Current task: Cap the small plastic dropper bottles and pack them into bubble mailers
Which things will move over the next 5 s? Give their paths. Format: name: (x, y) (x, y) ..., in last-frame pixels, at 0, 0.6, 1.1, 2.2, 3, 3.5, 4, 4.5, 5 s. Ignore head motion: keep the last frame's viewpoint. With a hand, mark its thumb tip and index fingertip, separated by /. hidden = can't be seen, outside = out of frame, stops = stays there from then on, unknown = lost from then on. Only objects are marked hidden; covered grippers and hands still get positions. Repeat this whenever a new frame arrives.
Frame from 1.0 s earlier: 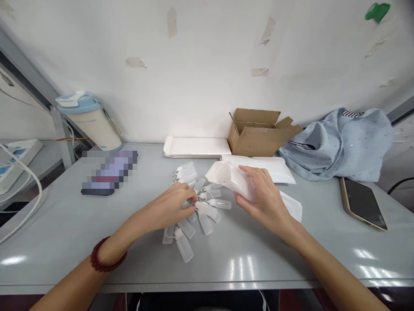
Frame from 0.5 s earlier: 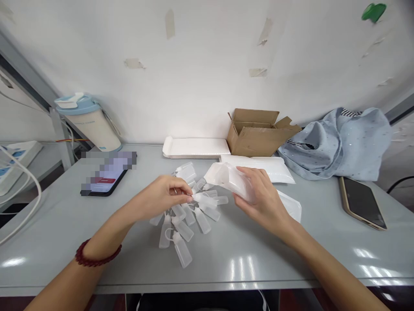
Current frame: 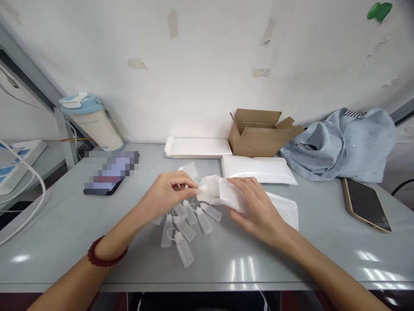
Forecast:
white bubble mailer: (249, 201) (250, 203) (250, 203) (245, 200) (253, 206) (258, 204) (265, 193) (287, 173) (271, 164)
left hand: (200, 190)/(201, 193) (203, 190)/(207, 197) (210, 187)/(226, 198) (205, 194)/(212, 190) (224, 220)/(218, 177) (208, 203)/(223, 197) unknown
right hand: (233, 206)/(225, 182) (231, 209)/(222, 185) (234, 208)/(225, 183) (231, 209)/(224, 182) (236, 202)/(220, 186) (235, 204)/(225, 200) (230, 201)/(237, 183) (256, 176)/(242, 169) (254, 166)/(251, 154)

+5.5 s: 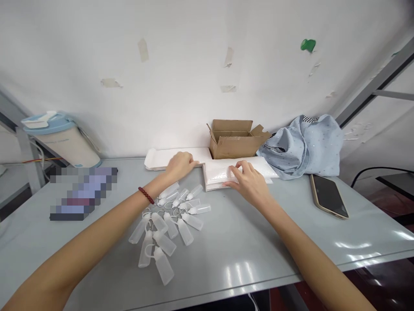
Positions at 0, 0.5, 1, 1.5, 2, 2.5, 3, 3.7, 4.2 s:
white bubble mailer: (179, 156) (179, 156) (178, 154) (176, 153) (192, 173) (200, 183) (219, 213) (213, 219) (218, 212)
left hand: (200, 163)/(194, 170) (185, 162)/(184, 166) (182, 160)/(181, 164) (177, 160)/(179, 165) (169, 181)/(171, 178) (167, 192)/(172, 179) (192, 215)/(187, 220) (189, 211)/(175, 218) (179, 204)/(175, 212)
right hand: (224, 181)/(231, 172) (229, 184)/(229, 172) (247, 178)/(227, 169) (226, 181)/(229, 162) (224, 189)/(210, 181) (220, 195)/(205, 180) (206, 231)/(193, 197) (208, 234)/(190, 210) (213, 220)/(200, 203)

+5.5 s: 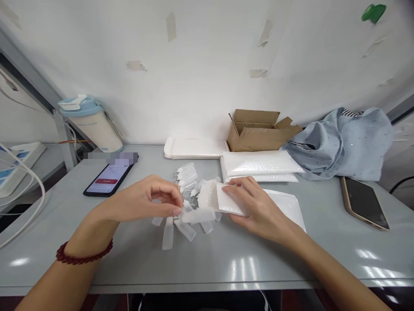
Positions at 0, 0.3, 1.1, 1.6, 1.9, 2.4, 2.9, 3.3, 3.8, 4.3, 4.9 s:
white bubble mailer: (252, 204) (250, 208) (249, 199) (252, 198) (251, 199) (251, 198) (252, 199) (251, 199) (248, 215) (249, 199) (249, 199)
small clear dropper bottle: hidden hidden (188, 186) (186, 185) (181, 184) (179, 192) (179, 192) (179, 192) (178, 192) (176, 193) (178, 187)
small clear dropper bottle: hidden hidden (189, 178) (189, 178) (189, 178) (188, 184) (193, 178) (197, 185) hidden hidden hidden
left hand: (182, 212)/(178, 218) (189, 204)/(184, 211) (178, 179)/(175, 181) (180, 179)/(178, 184) (179, 173)/(178, 179) (177, 177)/(176, 183) (182, 178)/(180, 183) (187, 183)/(184, 190) (211, 205)/(218, 212) (163, 192)/(166, 192) (164, 192)/(164, 198)
right hand: (233, 210)/(223, 191) (231, 216)/(219, 197) (233, 206)/(224, 187) (237, 203)/(226, 186) (236, 203)/(225, 186) (236, 203)/(225, 187) (236, 204)/(225, 187) (234, 204)/(224, 187) (229, 219)/(215, 201) (235, 203)/(225, 185) (235, 205)/(225, 187)

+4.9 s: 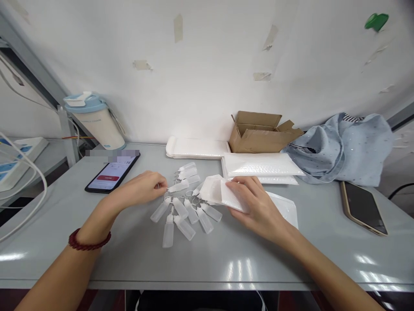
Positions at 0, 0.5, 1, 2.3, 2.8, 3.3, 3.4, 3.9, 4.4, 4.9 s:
white bubble mailer: (250, 200) (250, 202) (248, 211) (249, 214) (243, 211) (240, 216) (240, 216) (233, 204) (248, 201) (248, 203)
small clear dropper bottle: (179, 186) (191, 179) (202, 186) hidden hidden hidden hidden hidden hidden hidden
left hand: (164, 190)/(165, 196) (179, 178)/(181, 182) (205, 195)/(209, 199) unknown
right hand: (235, 205)/(226, 187) (234, 205)/(224, 188) (230, 215)/(218, 196) (231, 218)/(216, 198) (233, 217)/(219, 197) (231, 223)/(216, 204) (230, 224)/(215, 204) (229, 207)/(216, 190) (238, 206)/(218, 190) (235, 206)/(221, 196)

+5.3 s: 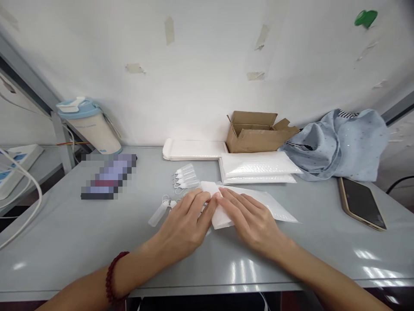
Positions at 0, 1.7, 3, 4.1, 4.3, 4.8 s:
white bubble mailer: (248, 206) (263, 158) stops
white bubble mailer: (194, 149) (194, 149) (182, 142) (237, 203) (235, 204) (242, 220)
left hand: (203, 209)/(218, 197) (243, 155)/(230, 162) (176, 148)/(183, 150) (202, 194)/(203, 182) (185, 173)/(186, 160) (211, 219)/(208, 219)
right hand: (232, 210)/(218, 198) (270, 167)/(259, 167) (262, 171)/(255, 170) (232, 223)/(223, 185) (235, 222)/(223, 186) (224, 235)/(208, 199)

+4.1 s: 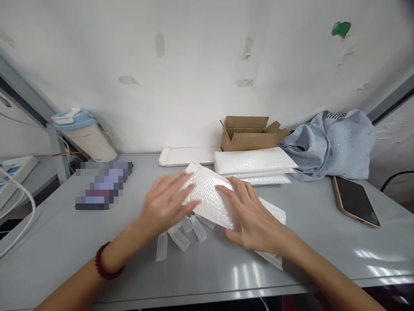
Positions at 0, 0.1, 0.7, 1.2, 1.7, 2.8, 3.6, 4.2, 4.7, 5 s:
white bubble mailer: (230, 207) (228, 209) (234, 224) (230, 218) (237, 202) (238, 207) (236, 209) (239, 204) (240, 208) (239, 208)
small clear dropper bottle: (162, 246) (162, 246) (162, 246) (162, 246) (162, 246) (163, 230) (208, 205) hidden hidden hidden
small clear dropper bottle: (179, 239) (179, 239) (179, 239) (179, 239) (179, 239) (179, 239) (179, 239) (178, 236) (189, 208) (196, 200)
left hand: (196, 199)/(197, 187) (179, 179)/(181, 166) (206, 224)/(203, 224) (203, 211)/(190, 221) (163, 210)/(155, 214) (165, 215)/(161, 221) (198, 206)/(201, 208) (188, 214)/(184, 216) (176, 194)/(173, 200) (186, 192)/(186, 198)
right hand: (227, 227)/(217, 189) (231, 226)/(217, 190) (219, 240)/(202, 204) (221, 229)/(205, 206) (229, 207)/(218, 189) (226, 211)/(217, 193) (225, 214)/(215, 194) (227, 208)/(218, 188) (225, 210)/(216, 191) (224, 211)/(216, 191)

